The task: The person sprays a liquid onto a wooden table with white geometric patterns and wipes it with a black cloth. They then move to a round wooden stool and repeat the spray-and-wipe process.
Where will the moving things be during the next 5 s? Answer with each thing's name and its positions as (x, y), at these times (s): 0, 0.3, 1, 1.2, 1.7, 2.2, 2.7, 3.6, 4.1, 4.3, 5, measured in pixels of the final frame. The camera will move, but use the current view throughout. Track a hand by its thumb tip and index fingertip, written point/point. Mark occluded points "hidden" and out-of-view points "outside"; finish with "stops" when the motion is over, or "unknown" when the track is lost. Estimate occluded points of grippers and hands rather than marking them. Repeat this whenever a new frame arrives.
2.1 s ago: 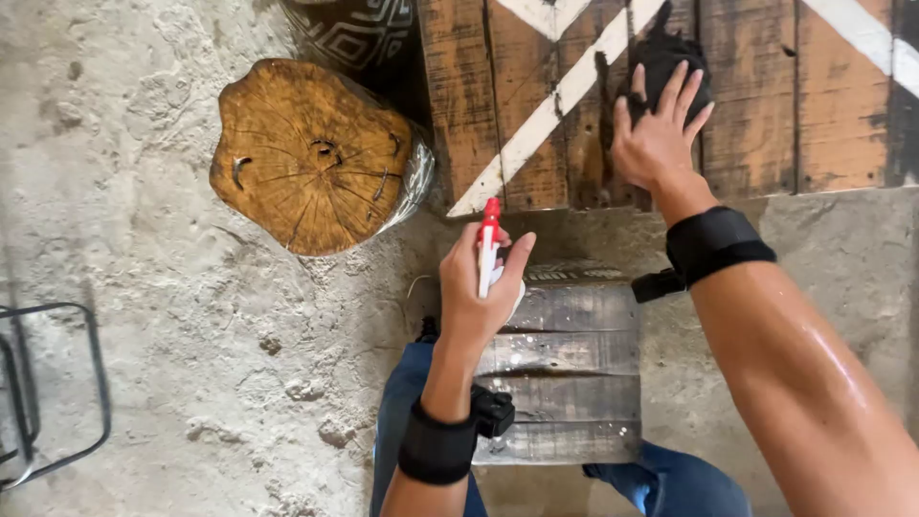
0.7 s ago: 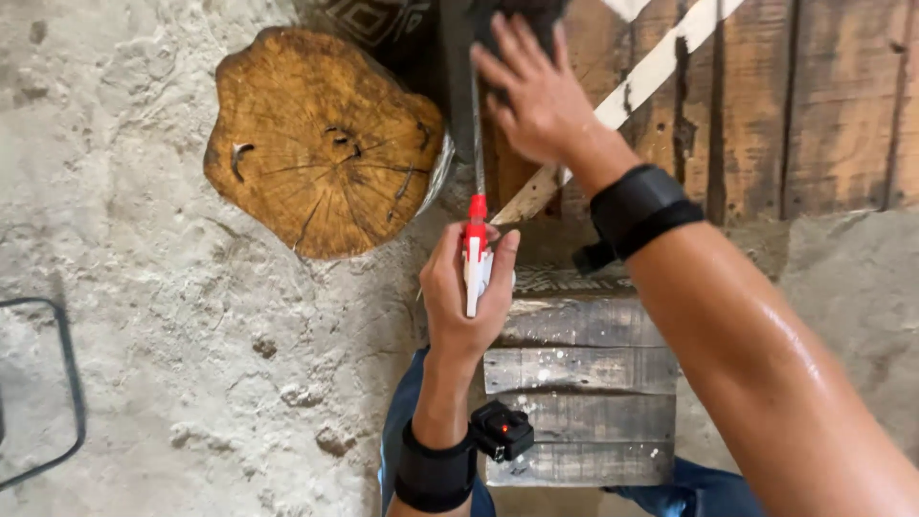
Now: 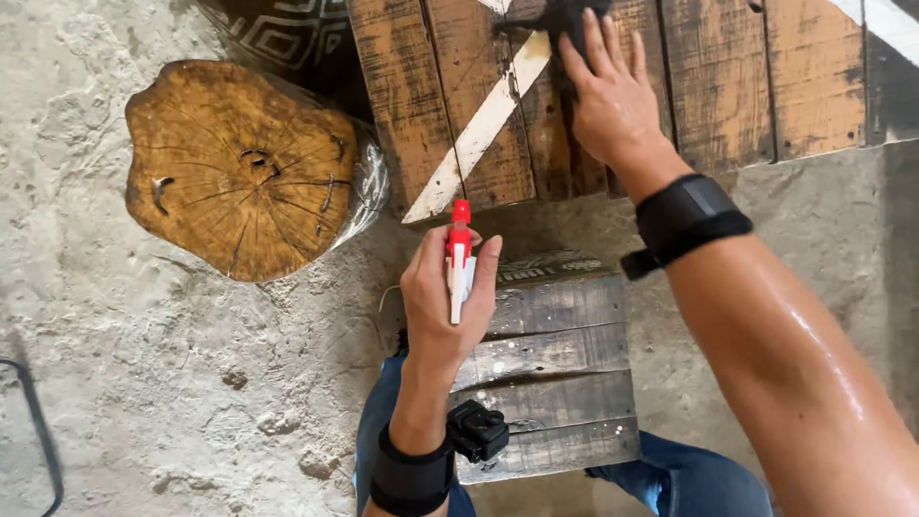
white spray bottle with red nozzle: (459, 273) (431, 275) (386, 300) (418, 296) (453, 274) (409, 280) (446, 316) (424, 332) (397, 377) (467, 436) outside
black cloth: (572, 17) (604, 56) (416, 143) (450, 142) (564, 80) (500, 88) (479, 158) (542, 142) (422, 257) (486, 257) (851, 473)
left hand: (496, 242)/(469, 239) (464, 243)/(440, 242) (413, 262)/(393, 267) (453, 259)/(427, 262) (491, 239)/(465, 243) (444, 245)/(422, 251) (479, 281)/(456, 287) (451, 297)/(437, 303) (433, 338)/(412, 346) (509, 395)/(479, 391) outside
right hand: (582, 94)/(565, 34) (582, 115)/(577, 74) (410, 227)/(391, 177) (484, 133)/(455, 137) (572, 112)/(628, 39) (484, 144)/(481, 76) (517, 200)/(483, 148) (520, 195)/(524, 134) (451, 254)/(417, 226) (512, 254)/(486, 247) (862, 513)/(794, 463)

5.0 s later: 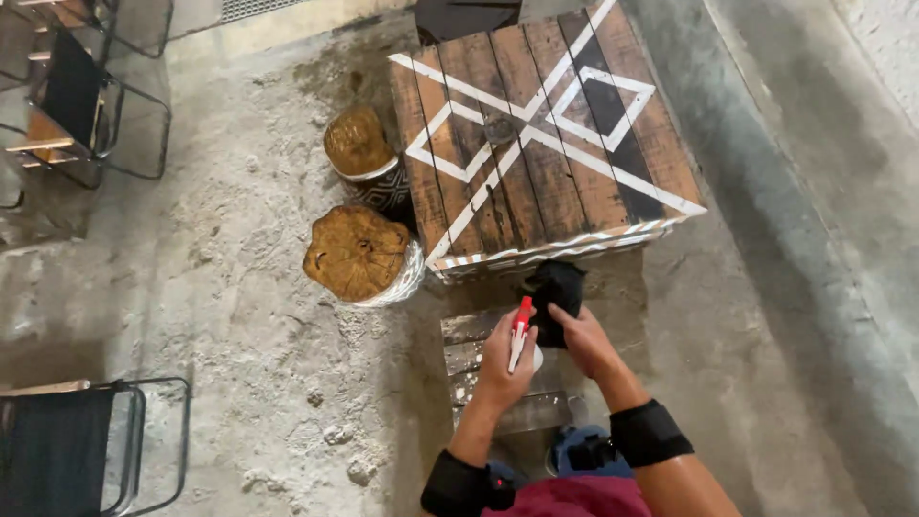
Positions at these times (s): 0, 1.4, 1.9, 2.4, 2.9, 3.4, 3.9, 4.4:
white spray bottle with red nozzle: (520, 343) (496, 209) (490, 186) (480, 157) (477, 157) (480, 160) (482, 159) (518, 168)
black cloth: (554, 299) (526, 215) (524, 184) (516, 164) (512, 143) (500, 148) (499, 145) (555, 163)
left hand: (533, 329)/(529, 310) (504, 200)/(501, 196) (498, 177)/(496, 176) (486, 146)/(481, 143) (484, 146)/(480, 143) (485, 149)/(482, 148) (490, 148)/(484, 146) (524, 159)/(520, 157)
right hand: (553, 306)/(544, 304) (507, 239)/(514, 222) (501, 203)/(516, 185) (495, 178)/(511, 162) (493, 160)/(502, 142) (487, 176)/(483, 152) (508, 165)/(497, 139) (561, 164)/(559, 153)

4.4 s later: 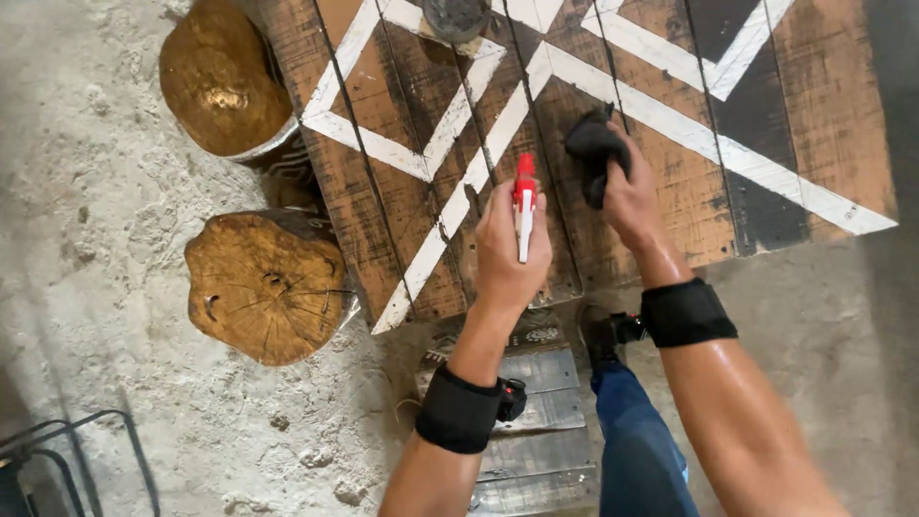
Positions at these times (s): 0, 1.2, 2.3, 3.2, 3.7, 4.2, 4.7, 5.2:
white spray bottle with red nozzle: (526, 215) (592, 243) (540, 104) (542, 108) (549, 100) (602, 80) (576, 138) (605, 196)
black cloth: (596, 149) (689, 161) (581, 29) (525, 46) (615, 37) (647, 19) (575, 116) (636, 95)
left hand: (539, 198)/(529, 187) (638, 213)/(596, 220) (569, 75)/(547, 74) (564, 89)/(540, 72) (570, 78)/(552, 67) (637, 60)/(598, 36) (596, 122)/(561, 104) (633, 169)/(594, 159)
right hand: (610, 155)/(606, 124) (702, 175)/(717, 138) (559, 64)/(564, 2) (517, 96)/(491, 42) (599, 80)/(612, 15) (622, 71)/(644, 3) (556, 176)/(548, 127) (628, 148)/(633, 86)

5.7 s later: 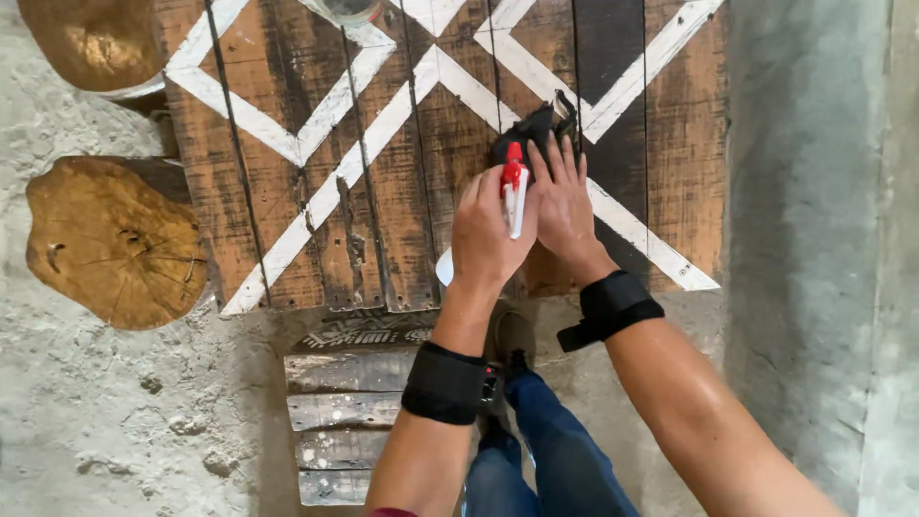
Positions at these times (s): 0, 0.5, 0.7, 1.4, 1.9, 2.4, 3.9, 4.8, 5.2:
white spray bottle with red nozzle: (507, 205) (604, 181) (602, 187) (463, 223) (444, 271) (379, 295) (385, 315) (439, 405) (433, 421)
black cloth: (536, 138) (639, 159) (630, 162) (568, 131) (561, 129) (469, 120) (478, 161) (522, 189) (591, 199)
left hand: (540, 189)/(509, 168) (644, 170)/(612, 167) (643, 180)/(611, 176) (492, 217)/(466, 209) (477, 264)/(448, 274) (409, 274)/(388, 265) (420, 294)/(390, 286) (461, 385)/(446, 365) (452, 401)/(440, 384)
right hand: (526, 188)/(533, 141) (593, 210)/(633, 167) (587, 213)/(625, 167) (537, 173)/(562, 122) (539, 174)/(556, 119) (445, 150)/(452, 97) (455, 198)/(456, 150) (523, 235)/(514, 190) (562, 234)/(577, 192)

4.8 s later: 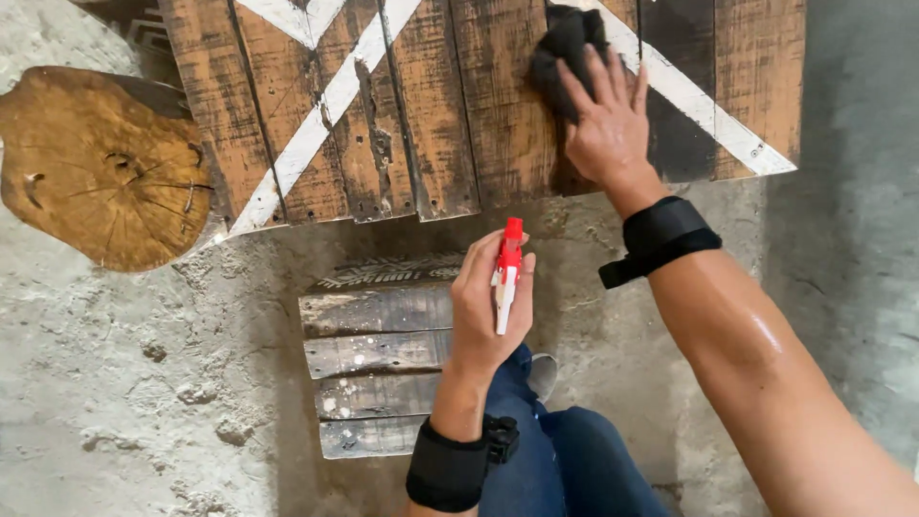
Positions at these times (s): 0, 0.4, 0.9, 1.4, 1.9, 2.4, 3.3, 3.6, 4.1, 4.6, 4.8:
white spray bottle with red nozzle: (505, 281) (498, 303) (468, 332) (489, 310) (478, 283) (430, 295) (542, 261) (615, 238) (760, 180) (882, 19) outside
black cloth: (572, 60) (652, 66) (457, 136) (573, 112) (620, 139) (502, 173) (704, 70) (726, 85) (709, 103) (874, 50) (909, 48)
left hand: (530, 258)/(514, 232) (519, 280)/(506, 257) (490, 310)/(473, 286) (511, 292)/(498, 269) (499, 261)/(490, 239) (451, 272)/(444, 247) (575, 233)/(573, 198) (649, 210)/(642, 172) (796, 148)/(781, 116) outside outside
right hand: (570, 121)/(562, 62) (615, 117)/(635, 59) (433, 196)/(413, 145) (553, 161)/(551, 111) (575, 184)/(595, 134) (439, 214)/(434, 162) (728, 62)/(734, 23) (692, 116)/(772, 73) (696, 158)/(707, 123) outside/(871, 40) outside/(898, 34)

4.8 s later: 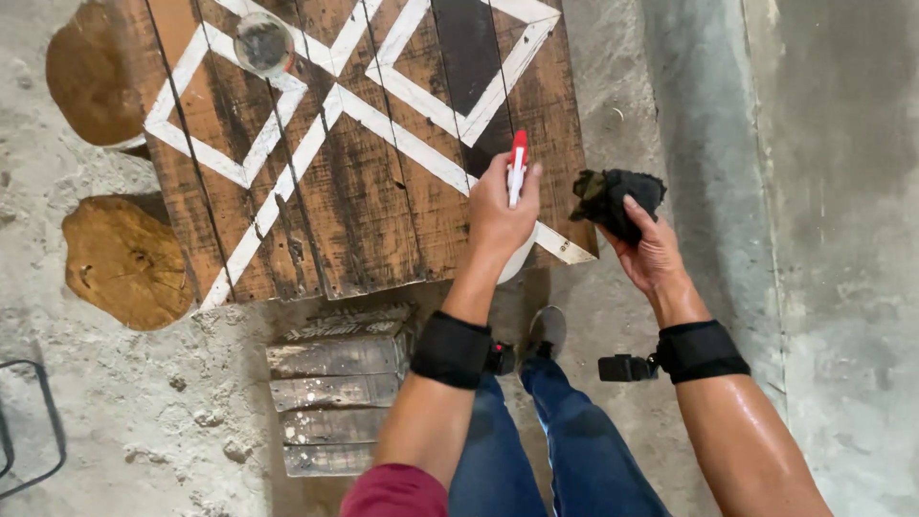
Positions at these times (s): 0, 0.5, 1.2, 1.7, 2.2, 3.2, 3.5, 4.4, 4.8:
white spray bottle with red nozzle: (515, 190) (502, 175) (406, 123) (384, 133) (390, 123) (401, 112) (398, 131) (434, 217) (425, 241)
black cloth: (619, 200) (616, 179) (540, 49) (471, 15) (433, 63) (551, 26) (493, 63) (536, 65) (558, 88)
left hand: (537, 165)/(524, 162) (537, 156)/(507, 174) (429, 100)/(414, 107) (404, 112)/(393, 116) (410, 103)/(392, 103) (419, 94)/(409, 102) (414, 116)/(409, 119) (453, 198)/(442, 191) (442, 223)/(431, 213)
right hand: (629, 201)/(616, 188) (628, 180)/(620, 168) (508, 87)/(550, 35) (453, 68)/(449, 10) (434, 106)/(413, 58) (543, 62)/(570, 8) (485, 107)/(473, 57) (515, 101)/(543, 39) (556, 128)/(567, 77)

